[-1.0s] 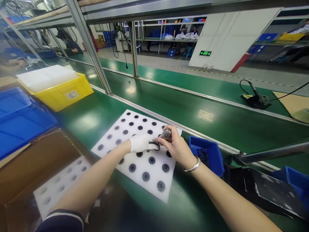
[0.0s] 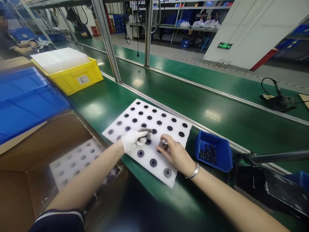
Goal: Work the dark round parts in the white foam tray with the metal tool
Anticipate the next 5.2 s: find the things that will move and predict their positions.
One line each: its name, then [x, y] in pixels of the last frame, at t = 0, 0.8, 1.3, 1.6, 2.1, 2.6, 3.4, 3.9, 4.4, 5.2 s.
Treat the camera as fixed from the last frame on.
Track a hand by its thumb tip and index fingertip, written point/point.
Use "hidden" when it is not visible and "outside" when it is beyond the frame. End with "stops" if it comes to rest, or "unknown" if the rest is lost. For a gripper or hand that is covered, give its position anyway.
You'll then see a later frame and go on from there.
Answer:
metal tool with bulb handle: [163, 144] [181, 128] [182, 133] [177, 136] [178, 138] [181, 135] [173, 142] [167, 144] [163, 153] [176, 130]
white foam tray with dark round parts: [149, 134] [149, 134] [149, 134] [149, 134] [149, 134] [149, 133] [152, 128] stops
left hand: [148, 132]/[152, 130] [157, 135]/[160, 138] [158, 134]/[157, 140] [160, 134]/[158, 143] [159, 143]/[156, 145] [157, 170]/[159, 154] [158, 140]/[159, 145] [146, 133]/[148, 133] [142, 126]/[146, 130] [144, 123]/[147, 124]
right hand: [159, 147]/[160, 139] [176, 127]/[182, 122] [174, 134]/[182, 126] [169, 138]/[178, 129] [177, 134]/[177, 136] [181, 130]/[182, 132] [166, 146]/[169, 137] [160, 151]/[160, 142] [159, 155]/[158, 148] [174, 127]/[177, 126]

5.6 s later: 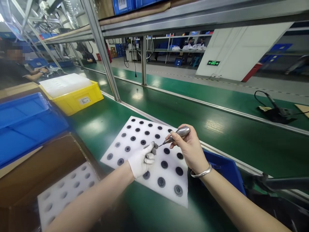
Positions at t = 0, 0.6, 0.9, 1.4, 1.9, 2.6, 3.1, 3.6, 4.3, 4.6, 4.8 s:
metal tool with bulb handle: [178, 135] [171, 127] [166, 117] [163, 118] [161, 121] [169, 113] [166, 117] [162, 125] [161, 126] [159, 128] [163, 125]
left hand: [152, 143]/[154, 147] [159, 133]/[156, 138] [161, 125]/[160, 129] [157, 123]/[158, 126] [150, 123]/[152, 124] [151, 121]/[153, 126] [154, 122]/[153, 128] [157, 132]/[154, 139] [146, 124]/[147, 122] [149, 125]/[150, 124] [151, 127]/[153, 125]
right hand: [174, 133]/[180, 130] [164, 130]/[170, 123] [160, 119]/[164, 114] [159, 120]/[161, 116] [158, 123]/[160, 118] [165, 112]/[170, 110] [159, 119]/[165, 113] [157, 128]/[160, 123] [156, 130]/[158, 125] [155, 132]/[156, 127] [157, 126]/[161, 121]

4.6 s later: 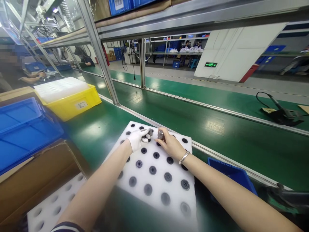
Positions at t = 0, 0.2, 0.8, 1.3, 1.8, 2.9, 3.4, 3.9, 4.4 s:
metal tool with bulb handle: [161, 135] [165, 132] [174, 124] [169, 127] [165, 133] [157, 150] [158, 149] [161, 142] [163, 135]
left hand: [149, 132]/[151, 131] [151, 134]/[154, 132] [155, 130]/[155, 138] [160, 144]/[156, 143] [162, 149]/[161, 146] [149, 133]/[151, 134] [151, 131]/[153, 134] [153, 134]/[154, 135] [149, 130]/[150, 134]
right hand: [156, 140]/[157, 133] [158, 133]/[162, 127] [168, 122]/[176, 119] [163, 128]/[168, 124] [159, 138]/[163, 130] [153, 153]/[154, 147] [152, 155]/[156, 144] unknown

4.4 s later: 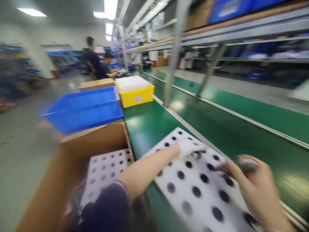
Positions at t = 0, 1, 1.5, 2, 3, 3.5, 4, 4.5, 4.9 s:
metal tool with bulb handle: [242, 167] [258, 165] [246, 177] [219, 192] [244, 194] [236, 211] [209, 211] [204, 210] [220, 209]
left hand: [211, 150]/[209, 153] [225, 172]/[217, 168] [223, 191]/[219, 184] unknown
right hand: [232, 161]/[241, 160] [243, 162]/[253, 157] [232, 175]/[240, 171] [207, 193]/[213, 184] [234, 189]/[244, 187] [221, 209]/[231, 200] [199, 215]/[203, 200] [194, 215]/[195, 203] [206, 211]/[212, 199]

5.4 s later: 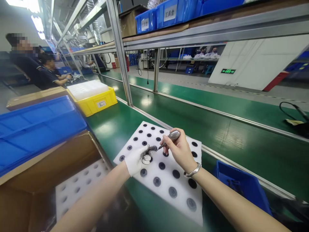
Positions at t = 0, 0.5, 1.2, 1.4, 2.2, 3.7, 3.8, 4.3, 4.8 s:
metal tool with bulb handle: [171, 137] [170, 134] [169, 118] [166, 121] [163, 123] [156, 114] [155, 115] [155, 117] [153, 121]
right hand: [166, 136]/[171, 134] [164, 135]/[168, 131] [164, 119]/[167, 116] [162, 124]/[164, 120] [160, 126]/[162, 122] [152, 117]/[154, 114] [151, 117]/[154, 114] [152, 121]/[152, 118] [150, 123]/[152, 121]

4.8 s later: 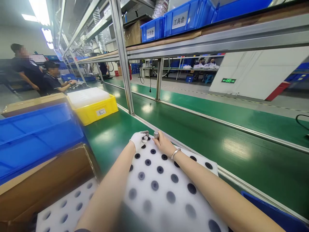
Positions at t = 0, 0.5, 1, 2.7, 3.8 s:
right hand: [154, 137]/[156, 135] [156, 135]/[158, 126] [156, 137]/[156, 130] [153, 128]/[155, 130] [150, 127]/[154, 137]

